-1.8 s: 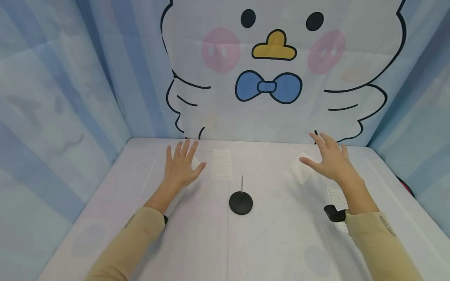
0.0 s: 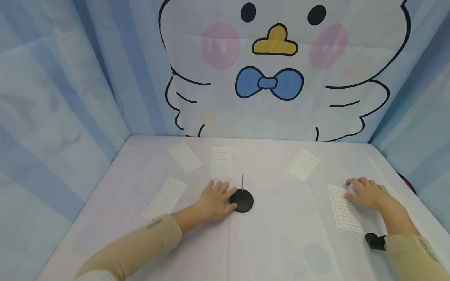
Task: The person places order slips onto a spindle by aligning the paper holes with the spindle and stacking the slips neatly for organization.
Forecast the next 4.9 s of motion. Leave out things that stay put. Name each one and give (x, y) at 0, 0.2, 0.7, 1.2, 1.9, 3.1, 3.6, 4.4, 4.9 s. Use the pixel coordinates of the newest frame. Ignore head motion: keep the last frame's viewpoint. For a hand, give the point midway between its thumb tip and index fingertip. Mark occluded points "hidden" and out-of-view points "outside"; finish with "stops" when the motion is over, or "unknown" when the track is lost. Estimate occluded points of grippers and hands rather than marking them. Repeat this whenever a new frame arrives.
white lined order slip: (345, 208) (345, 208) (345, 208) (345, 207) (344, 205) (335, 192) (325, 187) (298, 182) (280, 180)
left hand: (238, 196) (238, 197) (238, 196) (238, 197) (238, 197) (238, 197) (238, 197) (238, 195) (235, 163)
right hand: (345, 190) (346, 192) (347, 194) (347, 195) (345, 190) (335, 171) (327, 169) (303, 165) (284, 163)

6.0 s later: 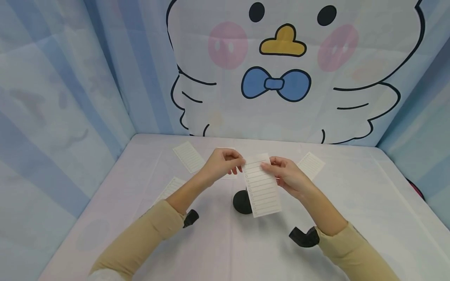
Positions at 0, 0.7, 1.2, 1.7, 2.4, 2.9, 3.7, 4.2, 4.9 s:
white lined order slip: (261, 185) (262, 188) (265, 194) (264, 196) (262, 197) (261, 208) (259, 217) stops
left hand: (245, 162) (246, 163) (248, 168) (247, 170) (247, 171) (244, 185) (243, 195) stops
right hand: (262, 166) (272, 186) (274, 192) (273, 193) (270, 194) (270, 206) (270, 215) (270, 216) (275, 198)

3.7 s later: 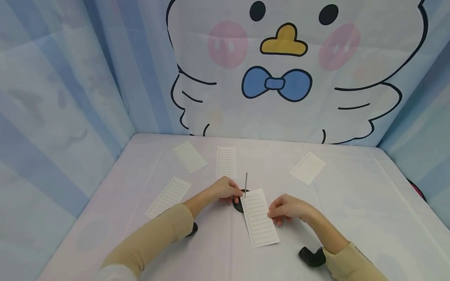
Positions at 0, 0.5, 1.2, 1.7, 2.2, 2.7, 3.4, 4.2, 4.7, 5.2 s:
right hand: (270, 216) (271, 217) (276, 199) (298, 168) (312, 156) (319, 160) (322, 163) (321, 164) (320, 164) (319, 161)

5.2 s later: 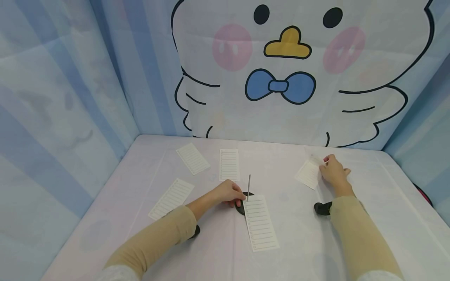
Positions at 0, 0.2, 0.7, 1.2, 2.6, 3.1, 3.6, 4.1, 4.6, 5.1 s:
white lined order slip: (310, 171) (310, 171) (307, 169) (300, 168) (285, 169) (274, 175) (267, 185) (263, 185) (267, 190) (268, 195)
left hand: (246, 199) (246, 199) (246, 199) (246, 199) (241, 175) (246, 158) (249, 159) (249, 163) (250, 166) (250, 169)
right hand: (323, 164) (322, 161) (321, 160) (314, 159) (290, 158) (276, 162) (267, 168) (268, 172) (275, 188) (276, 193)

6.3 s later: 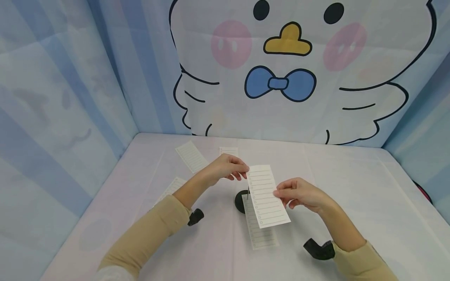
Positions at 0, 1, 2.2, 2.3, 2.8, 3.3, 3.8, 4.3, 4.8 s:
white lined order slip: (267, 196) (264, 200) (262, 218) stops
left hand: (250, 170) (251, 173) (245, 195) (245, 195) (245, 196) (245, 196) (229, 161) (222, 148) (228, 148)
right hand: (273, 195) (269, 199) (271, 217) stops

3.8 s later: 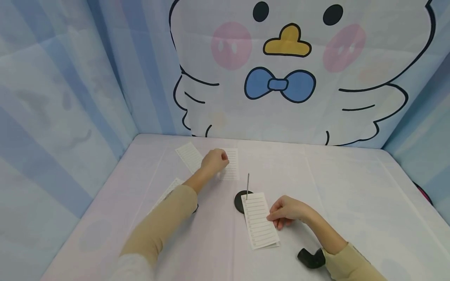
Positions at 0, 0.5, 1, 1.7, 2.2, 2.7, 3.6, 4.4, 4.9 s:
left hand: (229, 162) (221, 149) (228, 149) (226, 151) (222, 149) (222, 143) (214, 142) (209, 145) (224, 148)

